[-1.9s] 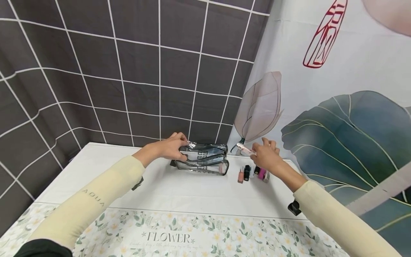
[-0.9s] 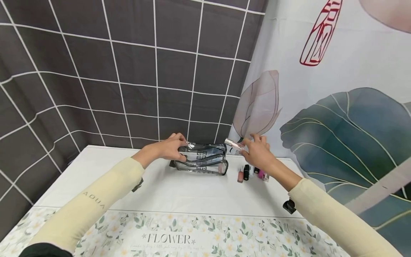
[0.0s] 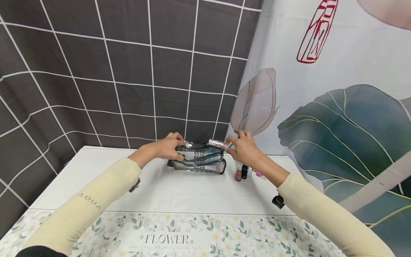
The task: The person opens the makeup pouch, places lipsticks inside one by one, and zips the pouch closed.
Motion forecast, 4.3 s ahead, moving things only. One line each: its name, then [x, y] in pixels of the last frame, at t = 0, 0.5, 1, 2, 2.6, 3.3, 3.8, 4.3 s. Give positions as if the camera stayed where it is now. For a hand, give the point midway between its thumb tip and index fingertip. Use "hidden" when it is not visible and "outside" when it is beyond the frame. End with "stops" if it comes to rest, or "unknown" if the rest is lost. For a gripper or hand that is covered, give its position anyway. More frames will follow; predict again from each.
pale pink lip gloss tube: [219, 143] [211, 147] [206, 150] [210, 168] stops
right hand: [229, 147] [221, 149] [216, 151] [215, 153] [218, 149] [229, 148] [237, 151] [249, 155]

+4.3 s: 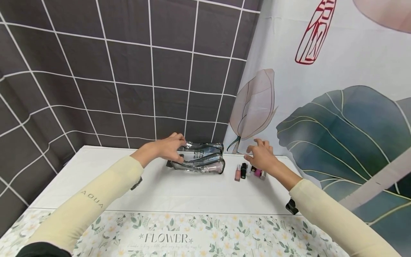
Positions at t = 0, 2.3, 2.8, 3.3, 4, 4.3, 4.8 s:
silver lipstick tube: [263, 174] hidden hidden hidden [252, 152] [245, 149] [239, 145]

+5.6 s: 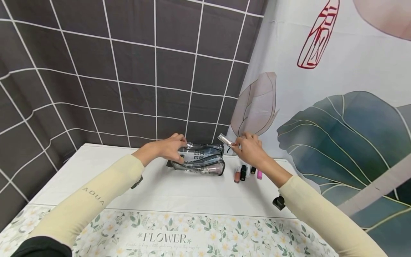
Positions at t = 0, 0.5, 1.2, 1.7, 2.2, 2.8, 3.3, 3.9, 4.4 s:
silver lipstick tube: [226, 141] [222, 140] [209, 146] [201, 150] [198, 155] [211, 169] stops
right hand: [236, 148] [231, 147] [219, 150] [212, 153] [205, 155] [208, 155] [220, 147] [237, 149] [251, 161]

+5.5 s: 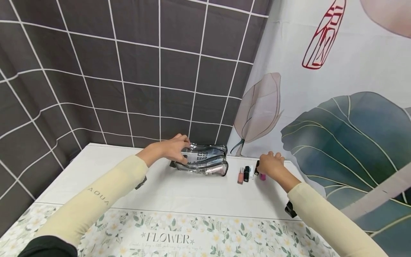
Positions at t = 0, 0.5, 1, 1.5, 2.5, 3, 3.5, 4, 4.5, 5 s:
bright pink lipstick tube: [263, 175] [263, 175] [264, 177] [260, 170] [252, 156] [241, 150] [234, 147] [230, 144] [221, 142] [214, 144]
right hand: [266, 168] [268, 173] [269, 175] [269, 173] [258, 161] [250, 157] [243, 152] [239, 148] [230, 143] [223, 146]

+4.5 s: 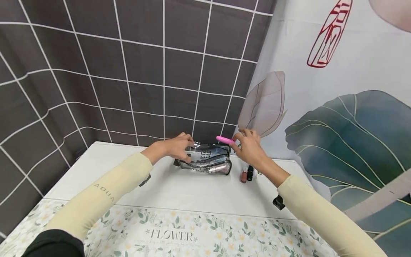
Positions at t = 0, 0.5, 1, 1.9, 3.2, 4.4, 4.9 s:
bright pink lipstick tube: [225, 141] [218, 143] [213, 145] [205, 149] [191, 166] stops
right hand: [234, 143] [227, 145] [221, 148] [214, 152] [210, 154] [231, 151] [242, 155]

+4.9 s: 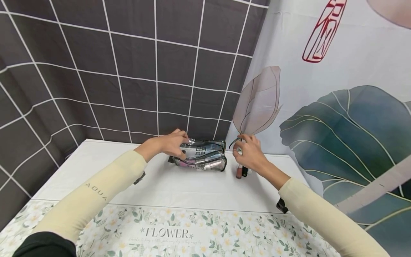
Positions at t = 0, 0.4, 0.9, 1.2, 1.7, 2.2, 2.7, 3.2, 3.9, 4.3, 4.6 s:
black lipstick with gold band: hidden hidden hidden hidden hidden [256, 160] [257, 159] [255, 151] [241, 144] [234, 140] [231, 139]
right hand: [237, 151] [246, 156] [255, 163] [258, 166] [263, 168] [264, 169] [264, 167] [263, 160] [251, 153] [244, 150] [241, 147]

